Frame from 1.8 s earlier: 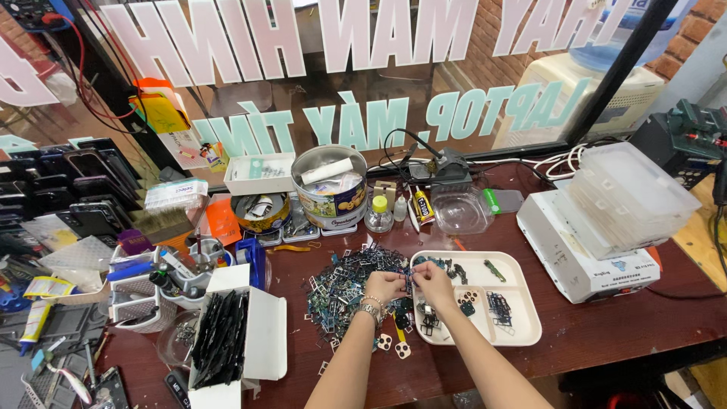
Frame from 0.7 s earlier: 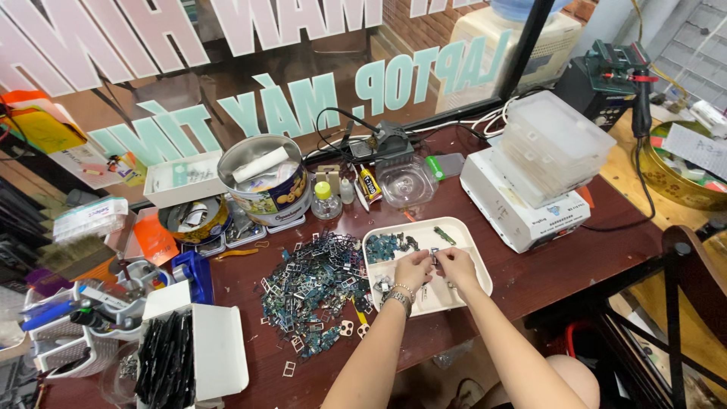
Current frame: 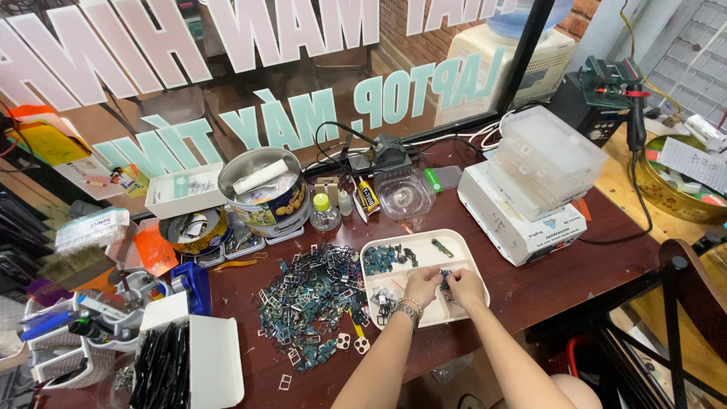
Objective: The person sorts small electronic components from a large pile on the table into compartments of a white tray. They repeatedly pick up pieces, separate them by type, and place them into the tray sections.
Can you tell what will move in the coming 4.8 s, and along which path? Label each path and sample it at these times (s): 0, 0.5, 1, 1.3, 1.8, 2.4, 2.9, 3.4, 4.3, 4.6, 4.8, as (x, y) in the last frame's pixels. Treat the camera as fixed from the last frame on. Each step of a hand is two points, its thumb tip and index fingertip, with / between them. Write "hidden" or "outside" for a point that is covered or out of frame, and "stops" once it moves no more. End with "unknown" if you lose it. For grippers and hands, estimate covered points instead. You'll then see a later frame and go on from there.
left hand: (440, 276)/(438, 269) (439, 275)/(438, 268) (413, 265)/(415, 260) (367, 268)/(370, 262) (347, 280)/(346, 273) (313, 308)/(307, 300) (288, 329)/(258, 321) (297, 320)/(266, 311) (294, 322)/(265, 334) (294, 320)/(267, 335) (297, 319)/(260, 329)
right hand: (448, 277)/(447, 281) (443, 279)/(453, 281) (420, 260)/(425, 263) (377, 263)/(373, 259) (361, 281)/(360, 280) (354, 301)/(359, 301) (349, 306)/(352, 302) (346, 304)/(347, 299) (348, 312)/(350, 308) stops

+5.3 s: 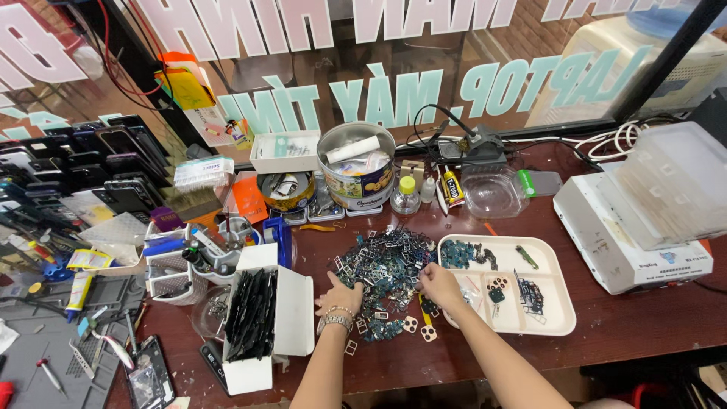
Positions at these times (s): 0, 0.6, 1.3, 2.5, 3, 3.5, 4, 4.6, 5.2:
purple component strip: (420, 284) (426, 284) (426, 281) (438, 299) (438, 299) (437, 297) (445, 293) (426, 271) (521, 295)
left hand: (359, 287)/(329, 275) (385, 296)/(378, 275) (379, 298)/(378, 278) (409, 291)/(407, 281) (411, 282)/(412, 281) (406, 285)/(409, 277) (411, 279)/(407, 278) (419, 278)/(418, 276) (505, 295)/(507, 291)
right hand: (421, 275)/(422, 278) (428, 275)/(428, 279) (430, 276)/(431, 280) (442, 291)/(445, 290) (444, 293)/(446, 294) (443, 293)/(445, 293) (449, 286)/(449, 284) (431, 273)/(431, 271) (525, 290)/(523, 290)

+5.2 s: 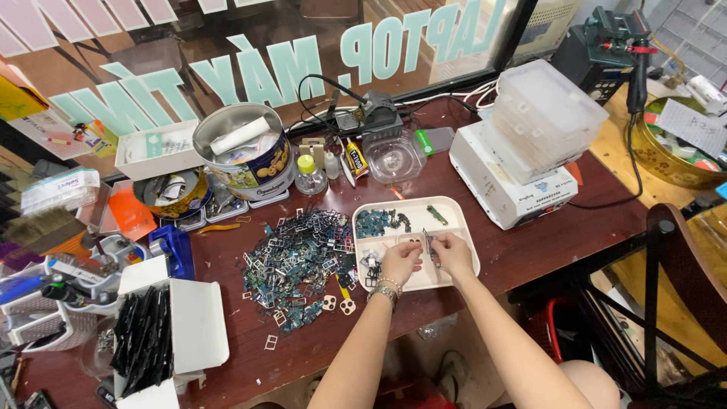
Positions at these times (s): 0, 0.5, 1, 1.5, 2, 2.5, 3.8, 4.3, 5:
small green circuit board: hidden hidden hidden (315, 253) (338, 238) (349, 236) (430, 219) (404, 211) (427, 225)
left hand: (418, 251)/(420, 246) (350, 244)/(350, 241) (310, 268)/(310, 255) (315, 249)/(313, 244) (336, 243)/(331, 231) (338, 241)/(337, 230) (408, 233)/(410, 220) (398, 219)/(400, 216) (345, 236)/(348, 232)
right hand: (434, 242)/(433, 242) (377, 240)/(378, 231) (342, 256)/(343, 249) (333, 253)/(330, 244) (354, 228)/(350, 228) (362, 231)/(357, 228) (438, 213)/(439, 210) (410, 214)/(416, 195) (376, 235)/(377, 223)

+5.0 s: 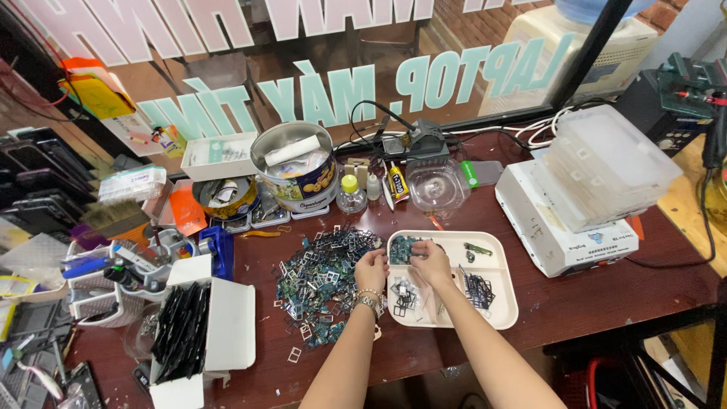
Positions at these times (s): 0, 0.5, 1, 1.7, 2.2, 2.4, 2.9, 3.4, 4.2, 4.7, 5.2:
narrow green circuit board: hidden hidden hidden hidden (363, 265) (372, 259) (465, 248) (464, 246) (480, 252) stops
left hand: (381, 255)/(385, 251) (329, 271)/(327, 267) (333, 271)/(328, 268) (336, 266)/(334, 266) (349, 265)/(352, 263) (355, 264)/(357, 260) (436, 259)/(437, 258) (443, 257)/(443, 255) (386, 242)/(386, 241) (368, 265)/(366, 260) (354, 296)/(353, 282)
right hand: (413, 259)/(415, 246) (385, 261)/(387, 251) (376, 271)/(375, 261) (372, 275)/(371, 267) (371, 258)/(371, 250) (380, 258)/(378, 252) (476, 254)/(477, 250) (464, 246)/(466, 242) (399, 249)/(403, 237) (386, 252)/(386, 246) (378, 265)/(378, 260)

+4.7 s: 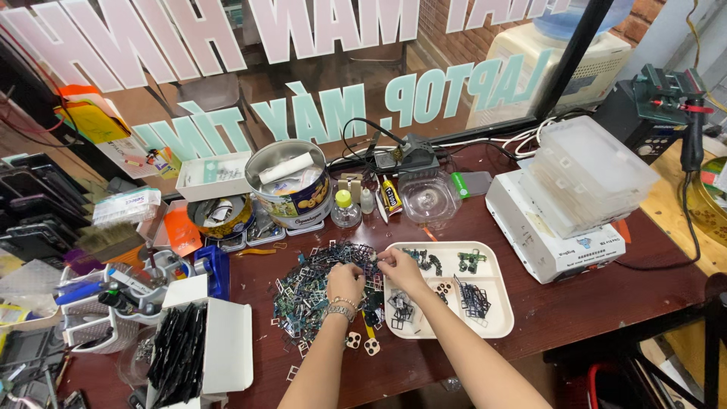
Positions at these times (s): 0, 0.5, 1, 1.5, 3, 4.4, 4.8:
left hand: (362, 277)/(360, 273) (349, 310)/(348, 296) (348, 298)/(349, 294) (346, 285)/(343, 275) (319, 286)/(322, 284) (319, 292)/(327, 279) (325, 293)/(330, 281)
right hand: (379, 264)/(379, 258) (372, 277)/(371, 272) (364, 276)/(364, 273) (365, 283)/(362, 276) (345, 293)/(349, 279) (350, 294)/(354, 279) (354, 299)/(357, 283)

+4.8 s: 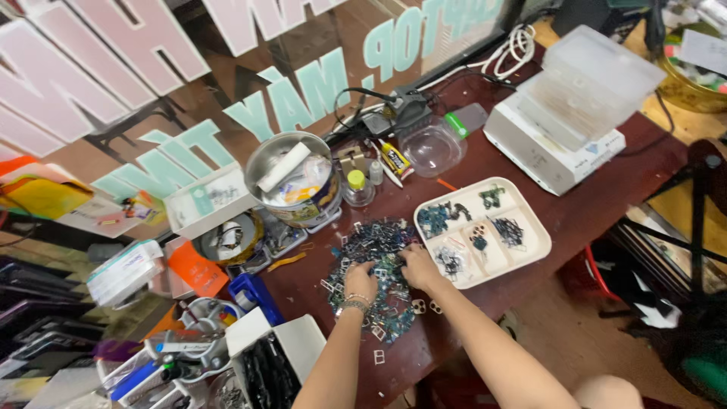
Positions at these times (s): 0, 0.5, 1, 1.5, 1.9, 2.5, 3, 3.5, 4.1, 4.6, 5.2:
small dark phone component: hidden hidden hidden hidden (369, 262) (364, 255) (361, 258) (395, 256) (458, 237) (468, 213) hidden
left hand: (374, 275)/(373, 262) (377, 281)/(371, 264) (374, 282)/(366, 271) (373, 283)/(369, 279) (361, 265)/(356, 264) (360, 255)/(360, 251) (351, 260)/(352, 255) (389, 258)/(389, 256) (454, 245)/(451, 242) (463, 228)/(456, 220) (412, 248)/(409, 246)
right hand: (402, 270)/(398, 254) (396, 272)/(395, 255) (390, 267)/(395, 257) (384, 267)/(391, 262) (374, 261)/(379, 259) (366, 253)/(366, 254) (366, 256)/(365, 258) (401, 252)/(400, 254) (465, 238)/(462, 238) (474, 215)/(471, 210) (443, 227)/(436, 223)

